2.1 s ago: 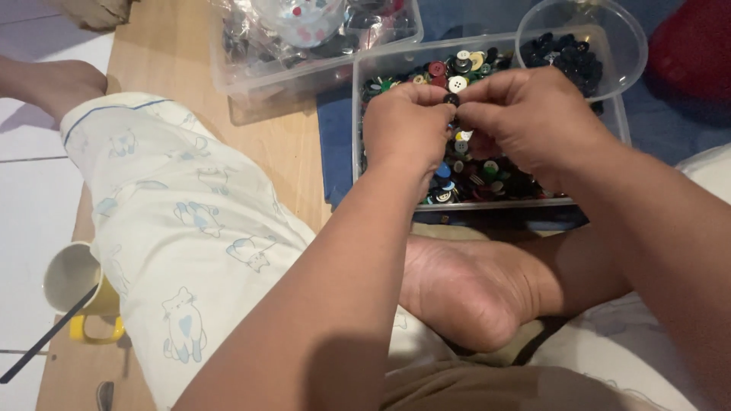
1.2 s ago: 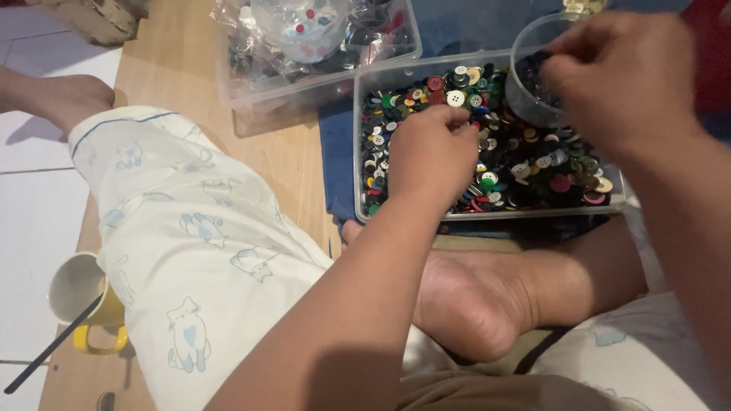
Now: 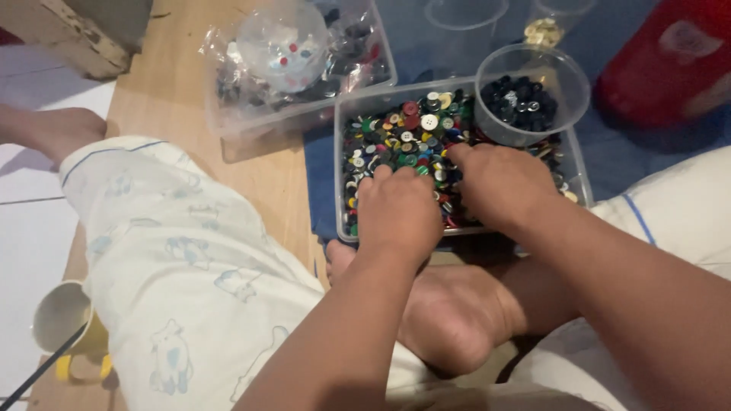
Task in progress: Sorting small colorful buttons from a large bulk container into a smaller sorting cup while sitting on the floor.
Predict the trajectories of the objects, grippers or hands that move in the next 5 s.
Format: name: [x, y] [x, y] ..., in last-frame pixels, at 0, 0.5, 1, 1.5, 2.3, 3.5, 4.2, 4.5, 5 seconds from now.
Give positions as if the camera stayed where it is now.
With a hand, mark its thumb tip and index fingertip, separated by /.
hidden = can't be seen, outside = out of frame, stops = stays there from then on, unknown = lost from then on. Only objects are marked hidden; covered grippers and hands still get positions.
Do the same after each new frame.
handful of yellow, white and dark buttons: hidden hidden [437, 165] [442, 148] [440, 124] [450, 119] hidden hidden hidden
left hand: [422, 194]/[420, 198] [427, 194]/[422, 199] [430, 174]/[424, 162] [435, 149]/[429, 153] [412, 115]/[420, 112] [437, 132]/[437, 128] [426, 125]/[429, 135] [419, 119]/[428, 131] [424, 150]/[418, 125]
right hand: [467, 187]/[456, 158] [454, 182]/[442, 144] [434, 177]/[422, 154] [431, 157]/[422, 133] [474, 127]/[442, 95] [474, 105]/[445, 94] [441, 117]/[436, 120] [449, 119]/[440, 121] [439, 144]/[433, 138]

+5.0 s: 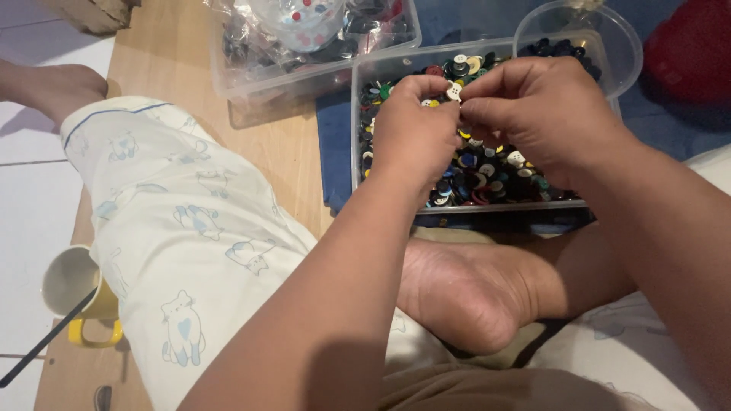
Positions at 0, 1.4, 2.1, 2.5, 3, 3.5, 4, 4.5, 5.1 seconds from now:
handful of dark, blue and green buttons: hidden hidden hidden [463, 154] [467, 116] [475, 112] [474, 103] [480, 97] [478, 96]
left hand: [455, 115]/[448, 87] [443, 185]/[446, 166] [451, 182]/[451, 161] [459, 160]/[454, 147] [436, 119]/[441, 104] [451, 93]/[446, 97] [433, 79]/[442, 74] [449, 93]/[459, 81] [442, 94]/[443, 92]
right hand: [473, 109]/[466, 102] [475, 179]/[458, 165] [482, 176]/[465, 159] [480, 167]/[465, 152] [484, 87]/[454, 88] [494, 84]/[463, 84] [507, 106]/[462, 71] [504, 71]/[471, 83] [495, 97]/[482, 81]

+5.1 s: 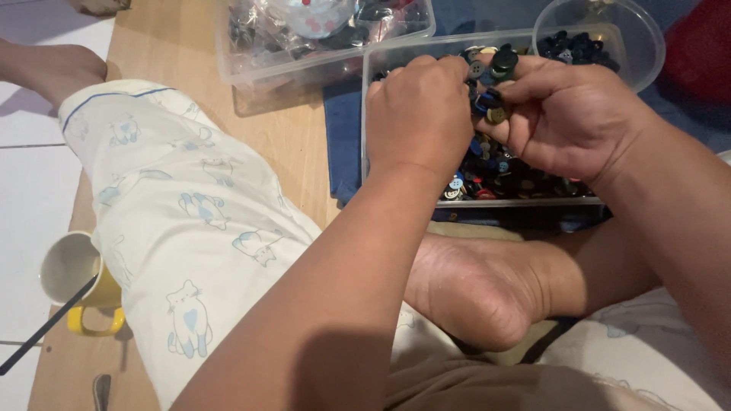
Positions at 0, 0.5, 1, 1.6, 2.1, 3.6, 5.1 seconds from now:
left hand: [455, 86]/[456, 83] [465, 89]/[472, 81] [439, 74]/[449, 70] [459, 94]/[467, 83] [468, 105]/[470, 98] [449, 179]/[460, 157] [468, 112]/[466, 102]
right hand: [509, 89]/[497, 72] [515, 88]/[501, 85] [509, 96]/[477, 67] [504, 92]/[481, 67] [501, 92]/[481, 62] [608, 48]/[607, 34] [490, 101]/[489, 110]

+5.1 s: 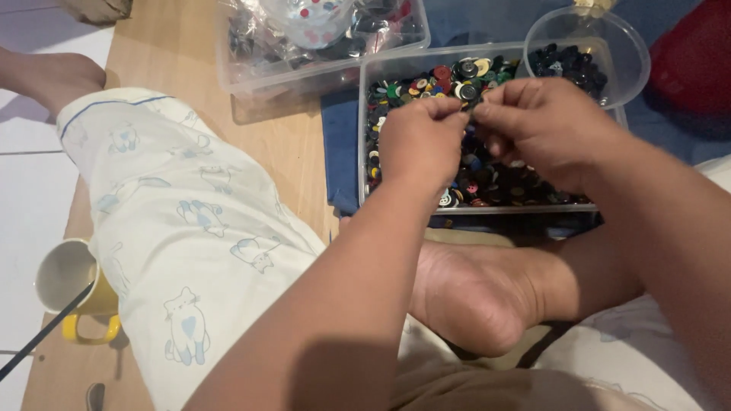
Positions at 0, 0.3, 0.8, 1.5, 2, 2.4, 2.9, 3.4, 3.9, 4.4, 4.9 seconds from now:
dark round button: [472, 106] [478, 82] [477, 82] [478, 87] hidden hidden hidden hidden hidden hidden hidden
left hand: [461, 117]/[459, 107] [462, 90]/[467, 84] [457, 87]/[463, 81] [449, 79]/[458, 82] [445, 83]/[452, 84] [437, 143]/[442, 132] [426, 150]/[435, 141] [432, 153]/[438, 147] [436, 124]/[440, 118] [465, 90]/[474, 74] [452, 84]/[450, 89]
right hand: [482, 106]/[482, 115] [494, 85]/[483, 86] [503, 71]/[487, 87] [498, 75]/[498, 86] [490, 103]/[483, 98] [478, 191]/[455, 153] [510, 164]/[507, 148] [506, 134]/[502, 125] [470, 124]/[479, 121] [465, 130]/[475, 127] [467, 115]/[469, 106]

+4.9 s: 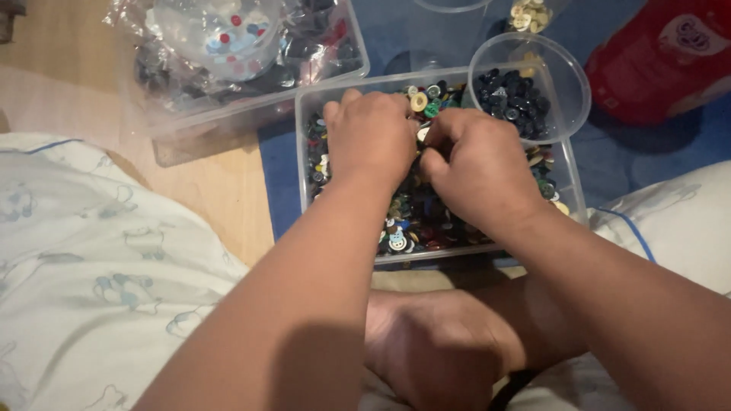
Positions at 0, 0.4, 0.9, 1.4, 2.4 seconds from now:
empty clear plastic cup: [445, 25] [445, 25] [445, 25] [439, 27] [265, 215]
large black button: hidden [405, 109] [410, 100] [372, 109] hidden
left hand: [411, 118]/[410, 121] [403, 113]/[403, 112] [417, 108]/[414, 100] [376, 121]/[375, 111] [244, 207]/[265, 203]
right hand: [429, 155]/[432, 145] [437, 138]/[433, 131] [428, 125]/[426, 112] [477, 57]/[462, 37] [270, 269]/[281, 272]

